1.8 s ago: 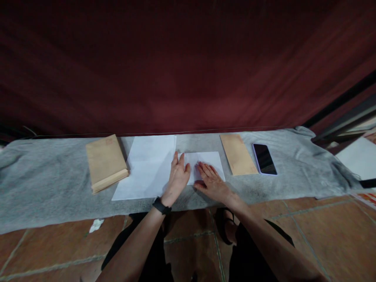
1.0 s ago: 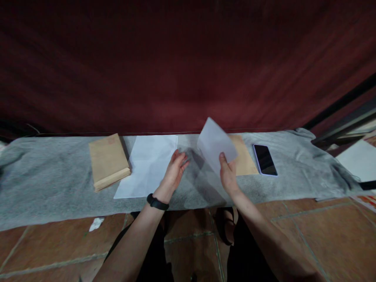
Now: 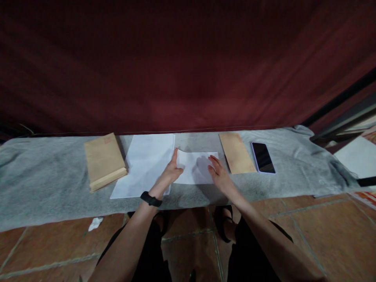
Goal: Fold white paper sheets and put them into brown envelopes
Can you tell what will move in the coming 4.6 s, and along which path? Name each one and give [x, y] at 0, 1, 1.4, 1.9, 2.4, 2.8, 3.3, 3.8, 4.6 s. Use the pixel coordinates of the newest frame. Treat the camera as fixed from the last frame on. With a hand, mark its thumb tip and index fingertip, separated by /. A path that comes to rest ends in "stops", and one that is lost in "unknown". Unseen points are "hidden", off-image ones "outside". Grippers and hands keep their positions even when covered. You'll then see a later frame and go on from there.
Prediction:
left hand: [184, 171]/[177, 150] [207, 181]/[198, 165] [201, 184]/[189, 167] [199, 173]/[199, 160] [197, 166]/[197, 155] [192, 164]/[188, 154] [193, 169]/[188, 158] [193, 181]/[193, 167] [201, 192]/[199, 175]
right hand: [210, 167]/[207, 158] [204, 180]/[202, 166] [207, 181]/[214, 165] [203, 169]/[204, 158] [198, 164]/[201, 155] [203, 165]/[211, 154] [206, 170]/[213, 158] [198, 181]/[202, 166] [205, 183]/[212, 168]

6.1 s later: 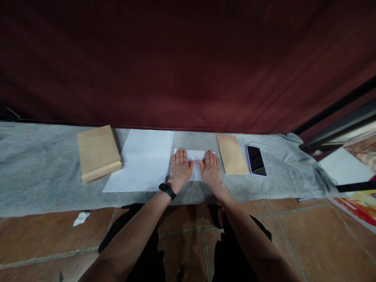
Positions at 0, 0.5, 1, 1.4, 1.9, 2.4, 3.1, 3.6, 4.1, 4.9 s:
folded white paper sheet: [194, 164] [195, 165] [195, 164] [194, 165] [196, 165] [209, 156] [202, 161] [201, 164] [201, 165] [199, 168]
right hand: [200, 162]/[208, 153] [204, 166]/[212, 156] [206, 172]/[213, 161] [209, 174]/[216, 164] [214, 172]/[214, 170] [211, 169]/[211, 167] [220, 173]/[221, 169] [225, 178]/[214, 170] [218, 180]/[207, 175] [220, 183]/[206, 176]

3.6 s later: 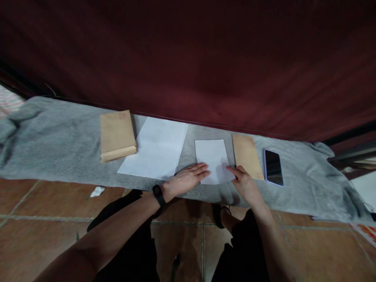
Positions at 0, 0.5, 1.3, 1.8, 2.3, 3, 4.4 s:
left hand: [198, 178]/[210, 175] [199, 183]/[208, 173] [196, 183]/[206, 175] [191, 173]/[203, 169] [199, 166]/[198, 169] [197, 157]/[196, 163] [199, 163]/[200, 163]
right hand: [236, 179]/[225, 169] [227, 180]/[217, 174] [230, 184]/[216, 174] [226, 177]/[217, 171] [223, 169]/[222, 170] [223, 163]/[223, 166] [225, 169]/[224, 175]

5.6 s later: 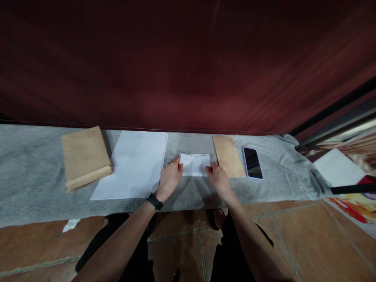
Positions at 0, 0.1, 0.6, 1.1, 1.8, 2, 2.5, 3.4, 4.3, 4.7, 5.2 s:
left hand: [180, 165]/[179, 165] [180, 165]/[179, 165] [180, 163]/[179, 162] [181, 162]/[179, 161] [181, 162]/[178, 161] [181, 162]/[178, 160] [201, 170]/[198, 158] [187, 175]/[184, 162] [189, 179]/[191, 166] [189, 177]/[184, 163] [193, 172]/[192, 158]
right hand: [207, 168]/[209, 169] [207, 168]/[210, 168] [207, 166]/[211, 164] [196, 167]/[196, 159] [190, 170]/[193, 159] [190, 170]/[193, 158] [193, 173]/[193, 160] [204, 173]/[207, 161] [190, 183]/[192, 169] [197, 182]/[201, 168] [200, 180]/[203, 167]

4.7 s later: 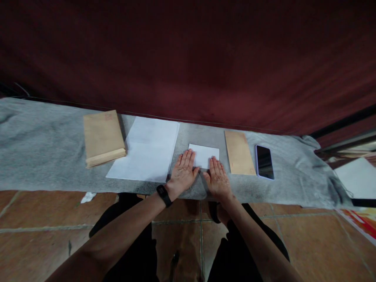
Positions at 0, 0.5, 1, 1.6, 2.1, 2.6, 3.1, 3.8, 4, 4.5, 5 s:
left hand: [197, 168]/[194, 153] [202, 163]/[203, 150] [206, 166]/[210, 152] [200, 158]/[200, 146] [195, 157]/[192, 145] [205, 169]/[205, 156] [197, 170]/[202, 156] [193, 166]/[190, 153] [194, 164]/[191, 151] [205, 164]/[209, 151] [200, 160]/[201, 148]
right hand: [205, 174]/[211, 160] [208, 172]/[212, 160] [204, 156]/[205, 147] [203, 159]/[209, 149] [209, 160]/[217, 150] [210, 160]/[217, 151] [197, 168]/[202, 155] [206, 171]/[215, 159] [209, 170]/[217, 159] [204, 159]/[206, 149] [205, 159]/[210, 150]

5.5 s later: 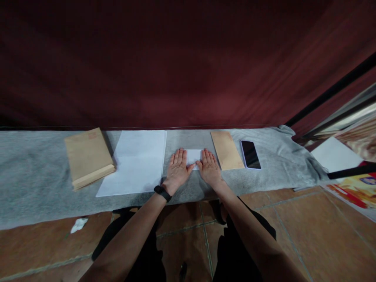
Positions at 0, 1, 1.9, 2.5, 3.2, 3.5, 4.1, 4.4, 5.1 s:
left hand: [193, 164]/[185, 151] [187, 163]/[182, 152] [195, 168]/[194, 156] [189, 166]/[187, 154] [185, 164]/[182, 152] [185, 162]/[182, 151] [194, 163]/[195, 152] [191, 161]/[189, 150] [181, 157]/[179, 148]
right hand: [198, 162]/[203, 152] [195, 168]/[197, 156] [200, 167]/[204, 155] [197, 167]/[200, 156] [199, 167]/[203, 156] [200, 165]/[203, 154] [193, 160]/[195, 151] [195, 162]/[198, 152] unknown

